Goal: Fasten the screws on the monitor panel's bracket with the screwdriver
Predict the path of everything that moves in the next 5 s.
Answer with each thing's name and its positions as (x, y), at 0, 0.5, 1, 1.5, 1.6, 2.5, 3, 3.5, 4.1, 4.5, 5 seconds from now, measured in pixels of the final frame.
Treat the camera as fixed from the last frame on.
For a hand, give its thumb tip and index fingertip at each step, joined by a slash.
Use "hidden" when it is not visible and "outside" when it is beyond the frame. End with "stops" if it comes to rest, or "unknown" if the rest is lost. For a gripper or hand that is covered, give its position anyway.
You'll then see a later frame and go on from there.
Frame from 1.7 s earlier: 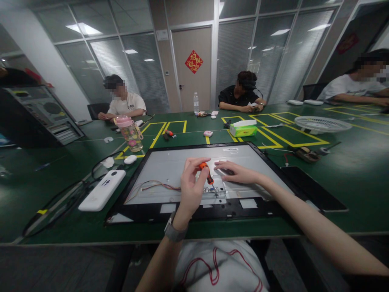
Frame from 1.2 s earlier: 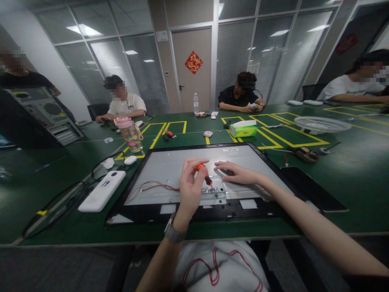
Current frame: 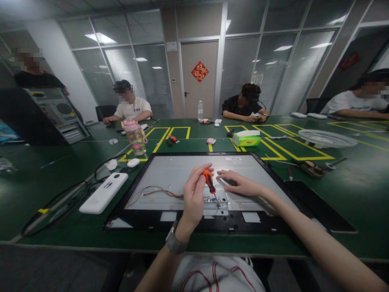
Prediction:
left hand: (204, 174)/(212, 167) (208, 177)/(212, 172) (206, 176)/(210, 170) (207, 178)/(211, 171) (204, 177)/(210, 170) (205, 177)/(212, 169) (206, 177)/(212, 171) (204, 176)/(211, 166) (210, 179)/(216, 171) (208, 177)/(215, 170) (208, 175)/(212, 174)

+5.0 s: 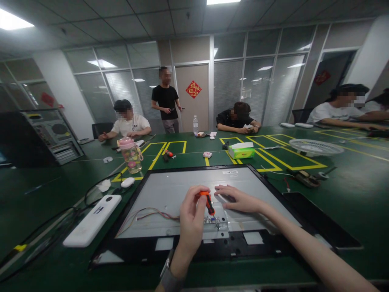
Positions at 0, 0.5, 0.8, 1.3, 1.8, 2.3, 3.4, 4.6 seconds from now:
left hand: (204, 194)/(209, 192) (200, 193)/(208, 191) (202, 194)/(210, 191) (204, 195)/(210, 189) (203, 194)/(208, 183) (207, 194)/(209, 188) (210, 196)/(206, 189) (201, 192)/(204, 180)

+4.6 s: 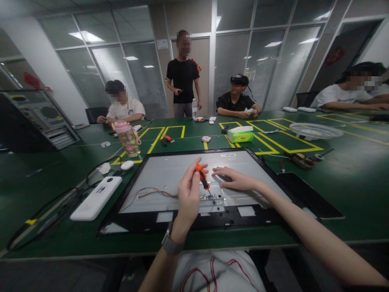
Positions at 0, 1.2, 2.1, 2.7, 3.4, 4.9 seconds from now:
orange and black screwdriver: (204, 179) (203, 183) (204, 180) (203, 179) (204, 182) (181, 176)
left hand: (199, 172)/(202, 161) (200, 172)/(203, 166) (199, 173)/(203, 165) (198, 171)/(202, 161) (200, 172)/(203, 165) (180, 172)/(174, 162)

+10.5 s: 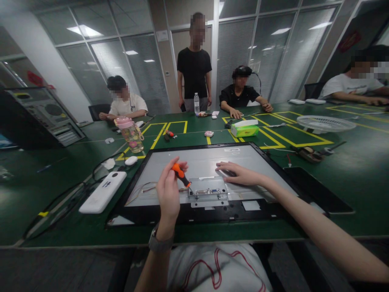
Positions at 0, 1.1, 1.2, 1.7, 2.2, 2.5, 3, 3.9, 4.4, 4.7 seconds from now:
left hand: (173, 169)/(178, 160) (171, 169)/(177, 161) (178, 169)/(180, 161) (180, 169)/(180, 162) (182, 168)/(179, 161) (174, 168)/(179, 163) stops

